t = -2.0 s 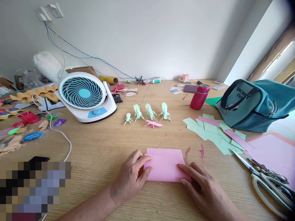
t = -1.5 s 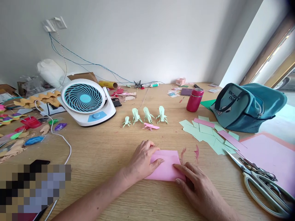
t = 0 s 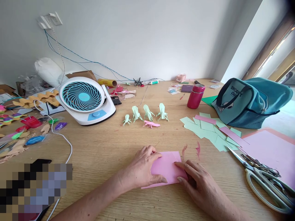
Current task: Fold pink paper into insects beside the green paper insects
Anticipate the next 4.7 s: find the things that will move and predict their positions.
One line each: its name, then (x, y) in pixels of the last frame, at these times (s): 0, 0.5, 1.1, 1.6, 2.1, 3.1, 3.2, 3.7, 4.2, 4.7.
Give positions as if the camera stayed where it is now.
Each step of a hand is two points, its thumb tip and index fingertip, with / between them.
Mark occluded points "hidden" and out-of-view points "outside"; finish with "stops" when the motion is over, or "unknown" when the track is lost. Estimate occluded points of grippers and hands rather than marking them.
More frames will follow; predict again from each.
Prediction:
pink paper sheet: (163, 169) (164, 170) (164, 175) (164, 183) (164, 185) (164, 178) (165, 177) (168, 171) (169, 173) (171, 177)
left hand: (168, 186)/(164, 159) (166, 179)/(163, 154) (167, 194)/(164, 159) (168, 200)/(163, 161) (172, 188)/(159, 171) (165, 166)/(161, 173) (165, 167)/(164, 171) (167, 167)/(155, 173) (163, 160)/(156, 166) (166, 167)/(161, 172)
right hand: (180, 177)/(175, 168) (180, 177)/(175, 167) (181, 177)/(176, 169) (182, 183)/(176, 172) (183, 179)/(179, 170) (184, 191)/(175, 189) (185, 189)/(176, 185) (189, 178)/(186, 183) (189, 183)/(187, 188) (189, 176)/(196, 186)

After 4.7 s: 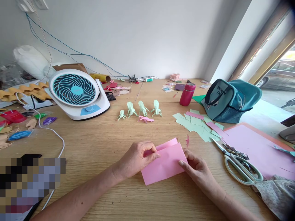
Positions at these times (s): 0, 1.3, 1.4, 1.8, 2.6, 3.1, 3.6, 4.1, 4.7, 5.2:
pink paper sheet: (163, 162) (174, 137) (171, 140) (170, 156) (162, 152) (164, 161) (160, 159) (156, 161) (160, 157) (170, 167)
left hand: (159, 155)/(155, 159) (157, 147)/(155, 151) (156, 146)/(152, 151) (157, 146)/(151, 151) (154, 142)/(152, 143) (155, 144)/(154, 143) (152, 141)/(151, 137) (152, 142)/(152, 138) (156, 144)/(160, 143) (162, 151)/(171, 153)
right hand: (179, 160)/(184, 168) (188, 154)/(184, 148) (184, 156)/(181, 153) (184, 156)/(183, 159) (185, 156)/(181, 143) (180, 167)/(173, 159) (178, 170)/(172, 163) (172, 191)/(158, 184) (176, 165)/(173, 171) (181, 159)/(178, 160)

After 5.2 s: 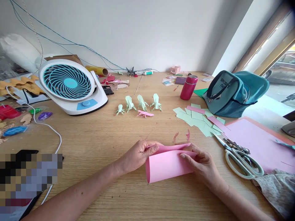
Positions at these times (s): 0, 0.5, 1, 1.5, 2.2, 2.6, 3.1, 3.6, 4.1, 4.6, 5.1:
pink paper sheet: (170, 163) (173, 156) (173, 157) (171, 157) (170, 156) (171, 156) (171, 156) (171, 158) (170, 161) (169, 163) (168, 163)
left hand: (162, 146)/(171, 149) (153, 136)/(153, 145) (156, 143)/(152, 147) (155, 142)/(151, 145) (155, 142)/(152, 133) (155, 143)/(153, 132) (156, 142)/(154, 133) (158, 146)/(158, 141) (161, 150)/(157, 152) stops
right hand: (181, 154)/(178, 155) (184, 150)/(182, 152) (186, 150)/(182, 149) (187, 149)/(188, 138) (186, 149)/(185, 154) (186, 149)/(185, 154) (186, 149)/(185, 154) (186, 148)/(186, 156) (184, 153)/(185, 160) (184, 154)/(186, 162) (183, 153)/(183, 159)

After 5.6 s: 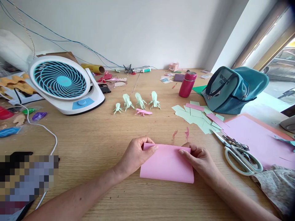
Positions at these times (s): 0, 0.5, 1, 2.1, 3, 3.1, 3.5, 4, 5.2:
pink paper sheet: (167, 163) (169, 171) (168, 173) (169, 171) (167, 172) (167, 172) (165, 171) stops
left hand: (158, 147)/(154, 152) (160, 153)/(157, 158) (156, 154)/(155, 158) (164, 175)/(160, 171) (178, 215)/(170, 165) (179, 213)/(171, 164) (177, 216)/(170, 166) outside/(171, 166) outside/(180, 169)
right hand: (179, 152)/(183, 158) (176, 156)/(180, 165) (175, 157)/(178, 164) (177, 160)/(175, 168) (180, 171)/(170, 164) (181, 173)/(170, 164) (166, 187)/(170, 162) (165, 194)/(171, 161) (155, 170)/(157, 150)

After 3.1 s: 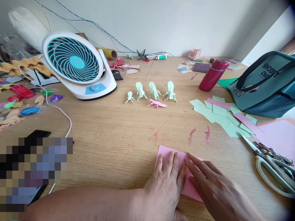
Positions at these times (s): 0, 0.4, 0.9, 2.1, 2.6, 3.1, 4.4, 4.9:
pink paper sheet: (182, 173) (179, 171) (180, 170) (180, 169) (180, 172) (182, 173) (179, 171) (178, 167)
left hand: (194, 220)/(186, 165) (190, 220)/(184, 166) outside/(185, 166) outside/(198, 173) outside/(197, 172) (174, 191)/(181, 164) (191, 204)/(185, 163) (183, 188)/(188, 163)
right hand: (200, 178)/(185, 165) (180, 190)/(186, 163) (178, 196)/(190, 163) (168, 168)/(171, 147) (167, 169)/(172, 148) (175, 194)/(182, 161) (185, 204)/(181, 188) unknown

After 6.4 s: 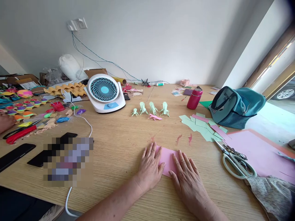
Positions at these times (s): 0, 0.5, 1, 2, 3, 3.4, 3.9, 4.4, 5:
pink paper sheet: (167, 161) (169, 161) (168, 162) (165, 160) (171, 142) (175, 133) (174, 136) (172, 143) (173, 148)
left hand: (164, 163)/(161, 147) (164, 163)/(161, 148) (158, 160)/(158, 147) (171, 144)/(172, 147) (155, 124)/(162, 132) (161, 130)/(166, 132) (166, 137)/(167, 142) (167, 140)/(165, 145) (168, 141)/(167, 147)
right hand: (171, 171)/(174, 156) (165, 181)/(167, 159) (172, 203)/(177, 173) (175, 178)/(171, 163) (185, 147)/(179, 140) (186, 142)/(182, 143) (182, 142)/(179, 147) (180, 140)/(179, 151) (179, 141)/(179, 152)

